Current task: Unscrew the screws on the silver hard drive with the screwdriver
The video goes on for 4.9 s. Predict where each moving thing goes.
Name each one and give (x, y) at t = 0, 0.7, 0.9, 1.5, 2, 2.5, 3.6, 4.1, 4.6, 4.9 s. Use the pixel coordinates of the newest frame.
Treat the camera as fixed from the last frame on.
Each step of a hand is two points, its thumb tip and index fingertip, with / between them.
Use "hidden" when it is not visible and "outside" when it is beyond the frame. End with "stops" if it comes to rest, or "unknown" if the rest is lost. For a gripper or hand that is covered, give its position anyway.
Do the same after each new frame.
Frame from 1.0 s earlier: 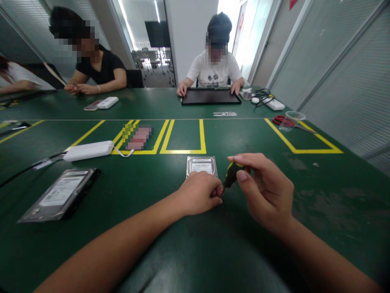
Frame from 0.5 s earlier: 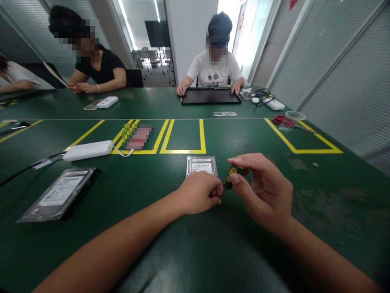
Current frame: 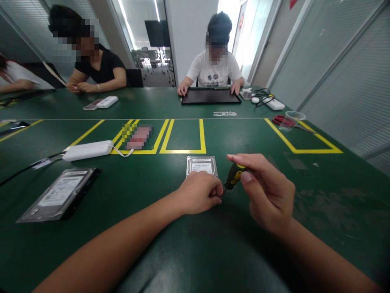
right hand: (243, 177)/(234, 161) (239, 179)/(239, 166) (241, 179)/(238, 165) (236, 180)/(238, 165) (239, 178)/(239, 165) (241, 181)/(238, 165) (234, 181)/(239, 165) (236, 180)/(239, 167) (231, 183)/(238, 168) (239, 181)/(236, 165)

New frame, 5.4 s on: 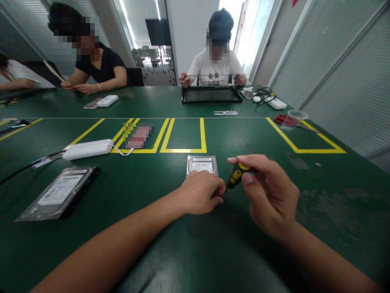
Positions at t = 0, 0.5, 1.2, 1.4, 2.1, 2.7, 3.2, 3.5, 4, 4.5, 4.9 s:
right hand: (244, 180)/(238, 163) (242, 181)/(246, 162) (239, 184)/(237, 164) (236, 182)/(237, 163) (242, 180)/(236, 163) (239, 181)/(237, 165) stops

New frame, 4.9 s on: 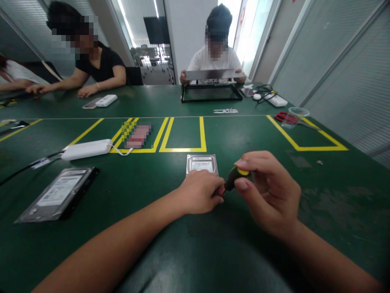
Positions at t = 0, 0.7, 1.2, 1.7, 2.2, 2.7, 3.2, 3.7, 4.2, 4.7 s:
right hand: (240, 181)/(239, 168) (241, 179)/(242, 166) (241, 178)/(241, 165) (239, 178)/(241, 165) (238, 177)/(240, 163) (239, 176)/(237, 162) (239, 176)/(237, 162) (243, 177)/(240, 157) stops

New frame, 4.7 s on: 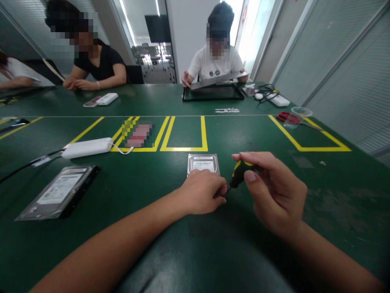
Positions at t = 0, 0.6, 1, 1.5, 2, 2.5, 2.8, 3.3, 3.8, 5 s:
black and yellow screwdriver: (238, 175) (239, 175) (238, 176) (237, 176) (238, 176) (242, 177) (246, 174) (256, 154) (239, 163) (234, 173)
left hand: (224, 200)/(220, 195) (224, 199)/(221, 194) (224, 198)/(221, 194) (224, 199)/(221, 195) (224, 199)/(222, 193) (224, 197)/(220, 193) (225, 198)/(222, 192) (223, 202)/(221, 190) (221, 208)/(222, 197) (182, 170)/(184, 153)
right hand: (247, 177)/(242, 158) (247, 179)/(241, 160) (247, 178)/(243, 161) (247, 177)/(245, 160) (241, 180)/(247, 157) (231, 183)/(230, 169) (236, 179)/(232, 172) (248, 154)/(248, 148) (239, 165)/(233, 156) (241, 178)/(230, 174)

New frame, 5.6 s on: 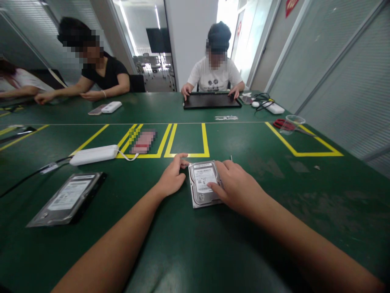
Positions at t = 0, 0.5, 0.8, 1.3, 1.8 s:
silver hard drive: (206, 183) (202, 188) stops
left hand: (181, 176)/(188, 158) (173, 171)/(180, 164) (173, 172)/(180, 166) (173, 173)/(181, 168) (174, 173)/(181, 170)
right hand: (212, 183)/(215, 168) (186, 206)/(199, 177) (189, 209)/(195, 175) (190, 201)/(199, 178) (194, 201)/(201, 174)

